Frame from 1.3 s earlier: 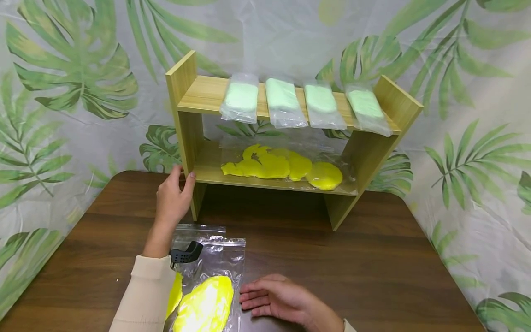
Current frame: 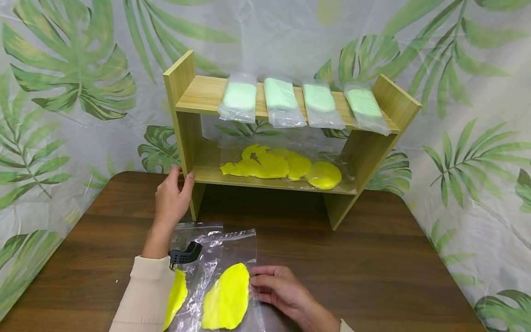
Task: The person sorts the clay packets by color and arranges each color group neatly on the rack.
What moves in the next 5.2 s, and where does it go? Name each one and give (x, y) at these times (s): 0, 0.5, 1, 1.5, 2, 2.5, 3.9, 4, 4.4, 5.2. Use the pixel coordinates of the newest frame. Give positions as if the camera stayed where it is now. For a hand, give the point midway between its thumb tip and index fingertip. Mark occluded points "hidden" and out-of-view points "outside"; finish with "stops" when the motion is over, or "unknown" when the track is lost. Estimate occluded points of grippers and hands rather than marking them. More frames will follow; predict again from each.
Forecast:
yellow clay in clear zip bag: (227, 293) (233, 289) (242, 290) (251, 281) (261, 268) (269, 260) (265, 188) (262, 179) (253, 158) (249, 159)
right hand: (253, 273) (255, 269) (254, 277) (264, 267) (273, 255) (283, 246) (283, 173) (281, 164) (274, 143) (269, 143)

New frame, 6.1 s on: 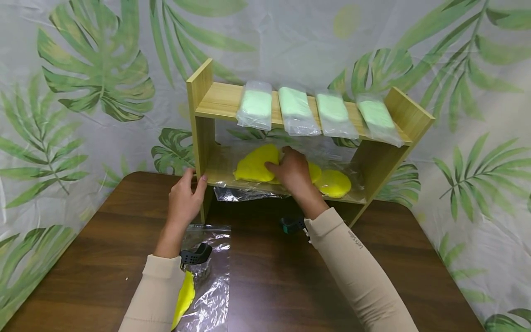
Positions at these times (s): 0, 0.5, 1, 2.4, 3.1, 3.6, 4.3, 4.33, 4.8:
left hand: (208, 174) (208, 174) (208, 174) (207, 176) (206, 181) (190, 210) (162, 266) (162, 269) (163, 295)
right hand: (277, 156) (277, 159) (287, 159) (343, 190) (380, 191) (372, 186) (370, 191) stops

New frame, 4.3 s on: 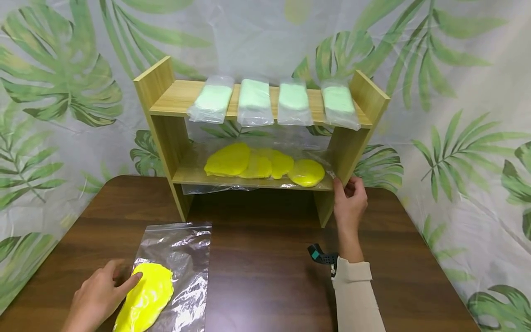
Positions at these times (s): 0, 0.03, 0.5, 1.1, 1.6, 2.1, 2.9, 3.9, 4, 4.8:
yellow clay in clear zip bag: (159, 289) (159, 289) (159, 289) (161, 287) (165, 287) (173, 290) (182, 280) (213, 205) (215, 201) (210, 174)
left hand: (139, 265) (139, 267) (142, 292) (147, 290) (150, 287) (163, 282) (164, 260) (189, 192) (192, 188) (196, 165)

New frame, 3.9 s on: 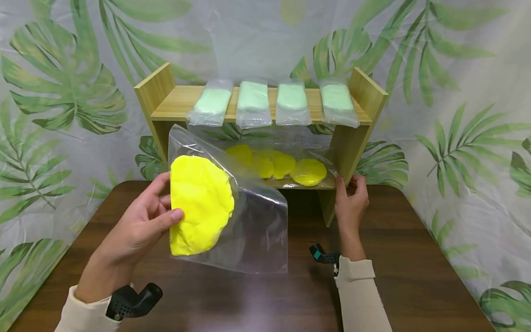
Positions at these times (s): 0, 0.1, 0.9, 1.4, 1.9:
yellow clay in clear zip bag: (212, 206) (214, 202) (211, 177) (211, 172) (211, 169)
left hand: (190, 194) (194, 190) (198, 167) (212, 174) (213, 174)

